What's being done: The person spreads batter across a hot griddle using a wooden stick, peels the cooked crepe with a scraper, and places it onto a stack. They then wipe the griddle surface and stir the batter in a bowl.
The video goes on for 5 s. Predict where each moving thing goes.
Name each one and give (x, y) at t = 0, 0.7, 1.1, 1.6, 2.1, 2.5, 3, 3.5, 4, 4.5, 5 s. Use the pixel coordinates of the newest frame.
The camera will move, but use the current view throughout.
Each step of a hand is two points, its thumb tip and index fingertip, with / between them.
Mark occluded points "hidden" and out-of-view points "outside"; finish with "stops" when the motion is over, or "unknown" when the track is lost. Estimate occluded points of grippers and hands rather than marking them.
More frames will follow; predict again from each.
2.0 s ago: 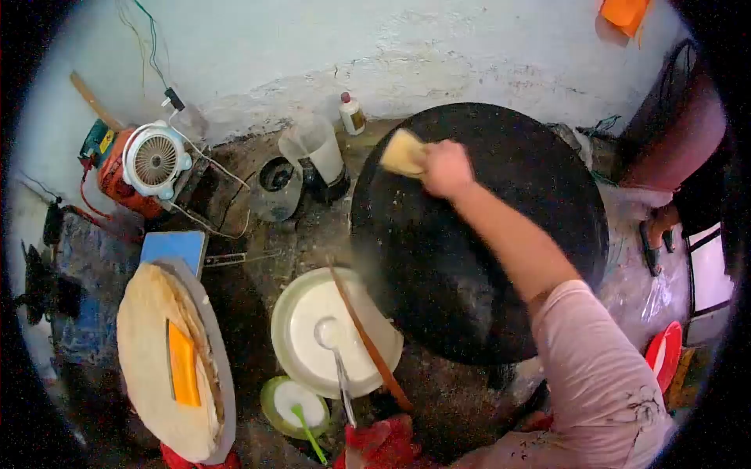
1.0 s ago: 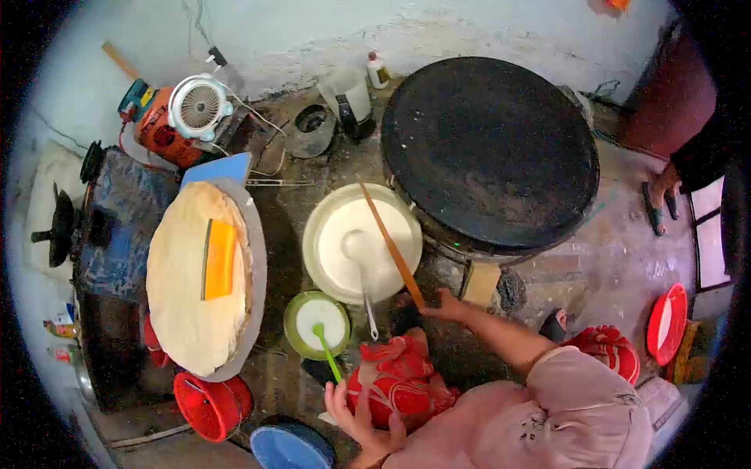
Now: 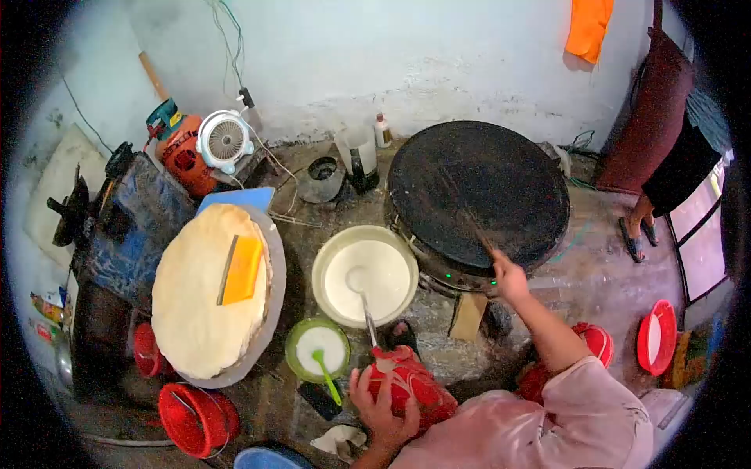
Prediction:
long wooden spreading stick: (473, 219) (412, 314) (357, 339) (342, 342) (343, 340) (330, 332) (322, 359) (305, 367) stops
metal ladle: (365, 307) (365, 307) (365, 307) (365, 307) (365, 307) (365, 307) (365, 307) (363, 300) (360, 299) (369, 289) (372, 290)
green plastic spoon: (326, 375) (326, 375) (330, 372) (336, 368) (323, 364) (312, 360) (308, 359) stops
left hand: (411, 398)/(390, 376) (350, 394)/(337, 379) (345, 378)/(326, 375) (348, 385)/(347, 387) (332, 382)/(331, 384) (330, 381)/(324, 380) (330, 369)/(327, 368) (336, 376)/(324, 373) (340, 388)/(324, 382) (361, 355)/(354, 348) (362, 336)/(359, 328)
right hand: (487, 272)/(483, 260) (460, 324)/(455, 315) (401, 335)/(402, 330) (374, 342)/(367, 334) (381, 337)/(382, 331) (371, 340)/(367, 328) (354, 372)/(349, 365) (389, 334)/(393, 330) (378, 335)/(382, 329) (386, 300)/(384, 305) (392, 299)/(399, 298)

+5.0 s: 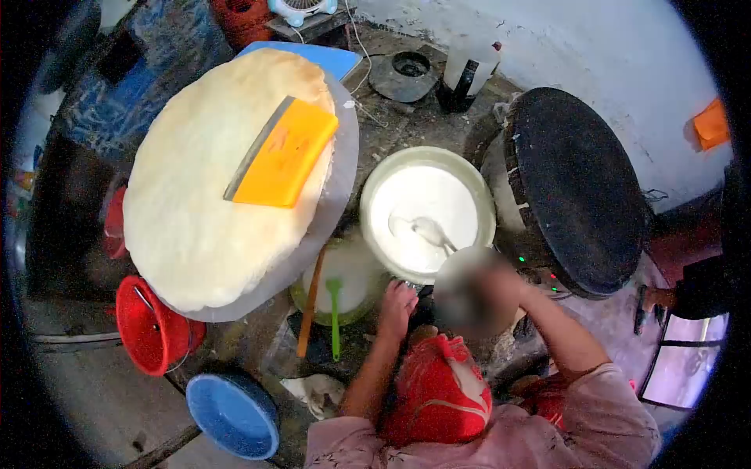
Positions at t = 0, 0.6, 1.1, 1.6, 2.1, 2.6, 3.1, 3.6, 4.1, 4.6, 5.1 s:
metal ladle: (444, 242) (447, 239) (434, 258) (463, 254) (439, 236) (434, 259) (470, 255) (445, 273) (449, 277) (444, 272) (444, 264)
left hand: (404, 291)/(400, 278) (407, 300)/(402, 294) (406, 298)/(402, 294) (405, 298)/(402, 295) (404, 298)/(402, 296) (402, 298)/(401, 295) (403, 298)/(404, 296) (403, 298)/(402, 297) (404, 298)/(398, 293) (403, 298)/(405, 296) (402, 298)/(405, 298)
right hand: (478, 274)/(480, 271) (467, 270)/(463, 253) (475, 292)/(471, 273) (493, 282)/(483, 261) (463, 277)/(460, 260) (479, 298)/(472, 280) (495, 282)/(489, 270) (484, 314)/(475, 291) (483, 314)/(474, 291) (477, 310)/(470, 289) (475, 297)/(469, 281)

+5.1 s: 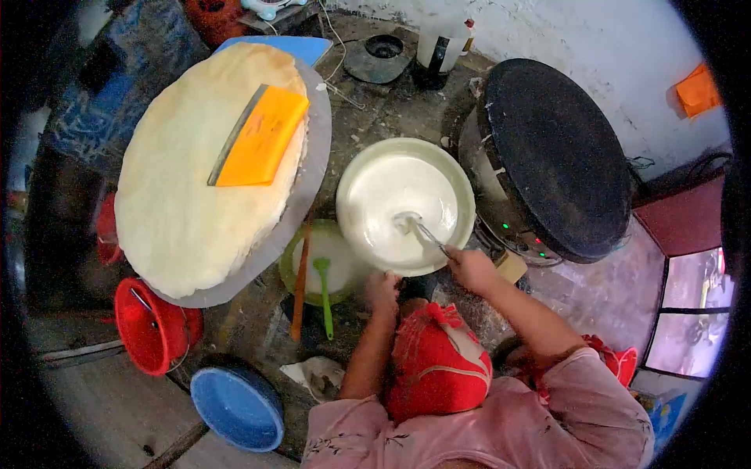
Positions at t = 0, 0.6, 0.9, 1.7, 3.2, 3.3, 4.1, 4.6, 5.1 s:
metal ladle: (426, 233) (450, 221) (434, 237) (448, 226) (434, 236) (461, 221) (456, 223) (438, 201) (416, 201)
right hand: (459, 263)/(452, 248) (471, 249)/(465, 235) (472, 267)/(466, 253) (476, 258)/(469, 239) (472, 270)/(465, 254) (482, 252)/(476, 238) (480, 253)/(474, 237) (458, 241)/(454, 223) (439, 246)/(436, 231)

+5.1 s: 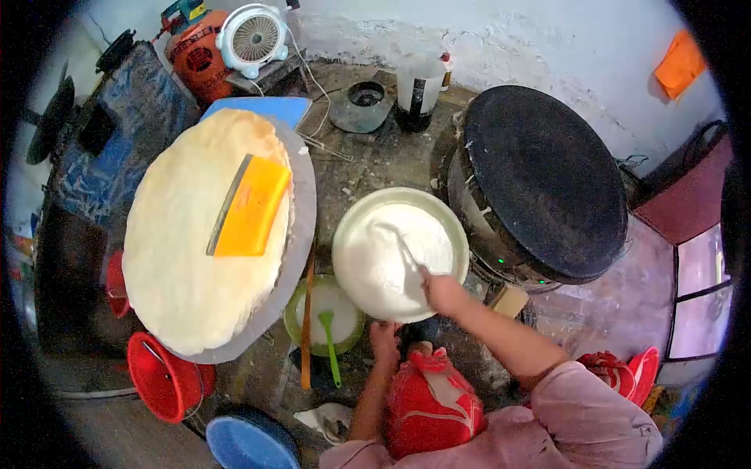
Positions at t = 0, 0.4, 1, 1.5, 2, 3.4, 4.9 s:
metal ladle: (406, 251) (409, 257) (432, 284) (447, 268) (436, 258) (422, 236) (420, 267)
right hand: (433, 292)/(429, 278) (431, 298)/(424, 277) (479, 309)/(468, 294) (481, 295)/(472, 284) (466, 288)/(457, 272) (460, 274)/(450, 253) (462, 306)/(448, 281)

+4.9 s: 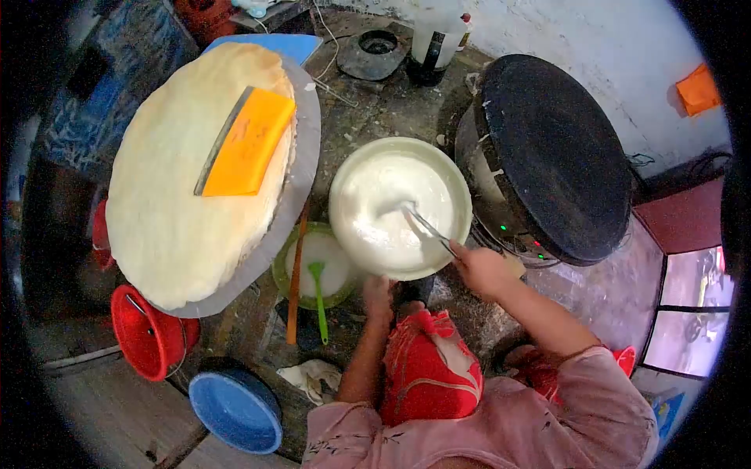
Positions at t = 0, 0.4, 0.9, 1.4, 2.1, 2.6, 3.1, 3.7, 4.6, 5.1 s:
long wooden spreading stick: (295, 283) (295, 283) (295, 283) (295, 283) (295, 283) (295, 283) (295, 283) (307, 266) (423, 305) (373, 273)
metal ladle: (424, 223) (425, 229) (433, 212) (437, 248) (405, 217) (414, 240) (400, 255) (400, 255) (397, 272) (393, 255)
left hand: (384, 273)/(385, 271) (384, 276)/(386, 274) (384, 276)/(386, 274) (385, 275)/(382, 270) (384, 275)/(387, 277) (384, 273)/(385, 272) (328, 307)/(317, 301) (312, 317)/(305, 315) (381, 344)/(381, 333) (333, 325)/(325, 319)
right hand: (465, 270)/(453, 241) (464, 271)/(452, 247) (465, 252)/(460, 232) (463, 266)/(457, 260) (441, 264)/(434, 239) (457, 274)/(449, 253) (418, 304)/(413, 293) (505, 295)/(492, 292) (460, 345)/(444, 323) (403, 284)/(402, 278)

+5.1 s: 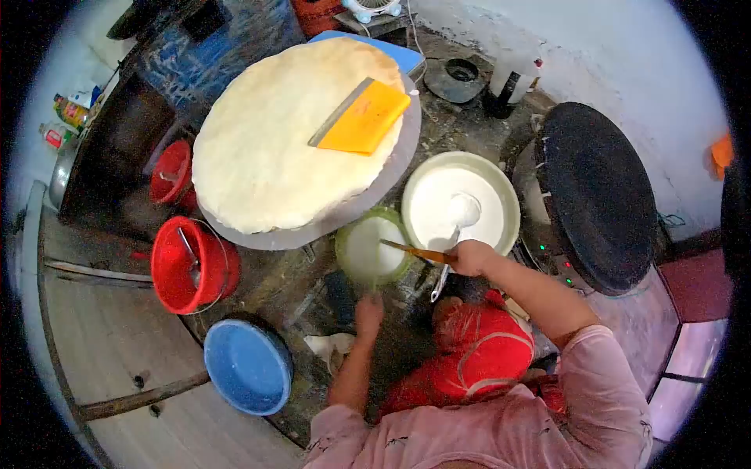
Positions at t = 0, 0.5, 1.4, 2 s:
long wooden spreading stick: (432, 254) (452, 247) (573, 271) (587, 259)
metal ladle: (453, 240) (453, 240) (450, 211) (461, 233)
green plastic spoon: (375, 276) (373, 272) (389, 263) (389, 263)
left hand: (380, 298)/(373, 292) (384, 290)/(371, 283) (440, 244)/(440, 249) (445, 253)/(434, 252)
right hand: (457, 265)/(456, 262) (489, 270)/(483, 259) (587, 327)/(585, 312) (596, 335)/(594, 326)

